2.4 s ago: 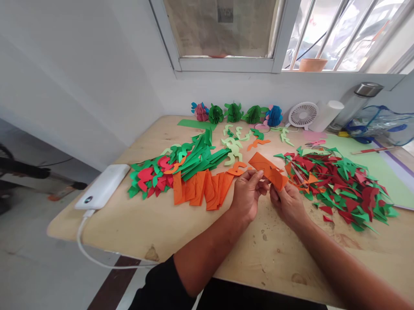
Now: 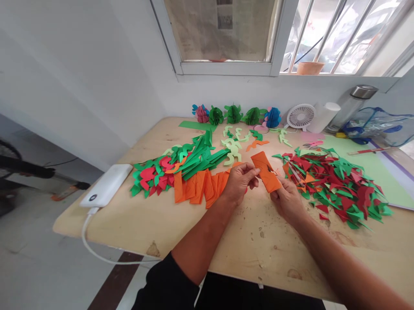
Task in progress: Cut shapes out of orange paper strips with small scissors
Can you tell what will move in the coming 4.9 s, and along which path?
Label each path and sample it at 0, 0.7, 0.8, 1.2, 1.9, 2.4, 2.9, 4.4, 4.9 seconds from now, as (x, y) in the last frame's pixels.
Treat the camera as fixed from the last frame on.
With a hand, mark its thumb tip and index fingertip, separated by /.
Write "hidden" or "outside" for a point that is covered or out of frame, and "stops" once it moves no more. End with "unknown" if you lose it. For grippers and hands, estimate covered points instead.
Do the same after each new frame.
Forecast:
folded orange paper strip: (266, 171) (263, 174) (262, 174) (261, 177) stops
small scissors: (274, 173) (269, 175) (268, 175) (267, 176) (267, 178) (268, 180) stops

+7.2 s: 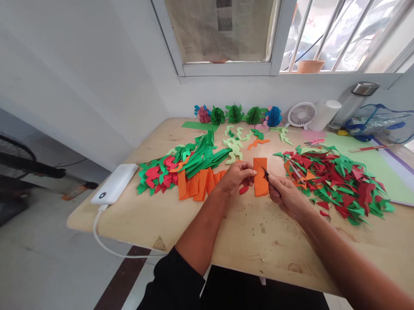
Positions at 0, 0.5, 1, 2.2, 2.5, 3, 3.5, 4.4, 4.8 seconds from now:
folded orange paper strip: (261, 177) (261, 175) (260, 174) (261, 178) (262, 178) (263, 181) (262, 183) (259, 185) (264, 184)
left hand: (258, 174)/(253, 175) (259, 171)/(255, 173) (259, 166)/(258, 169) (262, 167)/(258, 172) (262, 168)/(260, 172) (264, 170)/(260, 175) (265, 172)/(260, 176) (265, 174)/(259, 178) (265, 171)/(261, 175)

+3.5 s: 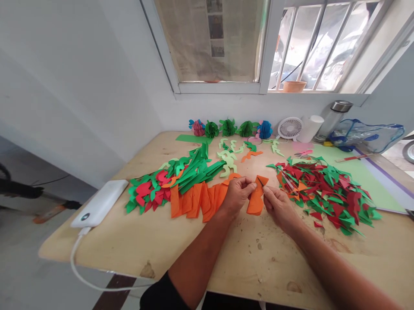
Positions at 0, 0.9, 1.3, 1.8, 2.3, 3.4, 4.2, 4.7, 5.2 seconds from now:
small scissors: (263, 187) (262, 184) (268, 186) (271, 186) (264, 185) stops
right hand: (263, 187)/(270, 203) (264, 187)/(266, 199) (262, 189)/(265, 196) (263, 189)/(265, 194) (267, 187)/(266, 200) (265, 187)/(268, 201) (264, 187)/(267, 201) (264, 187)/(266, 201) (264, 186)/(263, 199)

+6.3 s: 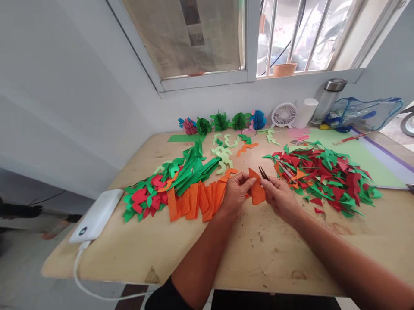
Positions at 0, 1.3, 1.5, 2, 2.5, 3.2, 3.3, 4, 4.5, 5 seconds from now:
folded orange paper strip: (257, 188) (261, 185) (262, 185) (262, 184) (261, 183) (256, 178) (257, 178) (252, 176) (253, 176) (255, 178)
small scissors: (265, 176) (273, 173) stops
right hand: (261, 180)/(261, 187) (261, 180)/(269, 184) (261, 180)/(268, 183) (261, 180)/(270, 184) (261, 179)/(271, 184) (262, 178)/(267, 182) (262, 178)/(267, 182) (262, 179)/(265, 184) (261, 180)/(266, 187) (265, 176)/(269, 185)

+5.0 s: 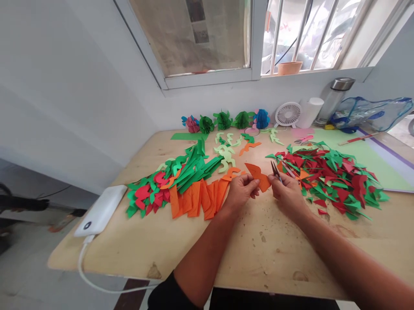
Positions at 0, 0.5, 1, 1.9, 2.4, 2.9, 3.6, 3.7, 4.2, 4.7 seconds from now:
folded orange paper strip: (258, 177) (262, 181) (264, 181) (276, 197) (278, 199) (277, 198) (268, 184) (267, 184) stops
left hand: (263, 180)/(256, 186) (266, 184)/(259, 190) (265, 184)/(260, 190) (277, 200)/(271, 205) (278, 203)/(275, 208) (277, 202)/(272, 206) (269, 187)/(262, 193) (268, 186)/(261, 192) (267, 185)/(261, 192) (263, 181)/(258, 185)
right hand: (268, 175)/(272, 184) (267, 176)/(270, 183) (269, 175)/(271, 182) (276, 176)/(268, 183) (277, 177)/(270, 186) (276, 176)/(266, 185) (268, 177)/(273, 182) (267, 177)/(271, 180) (266, 179)/(271, 182) (264, 180)/(269, 183)

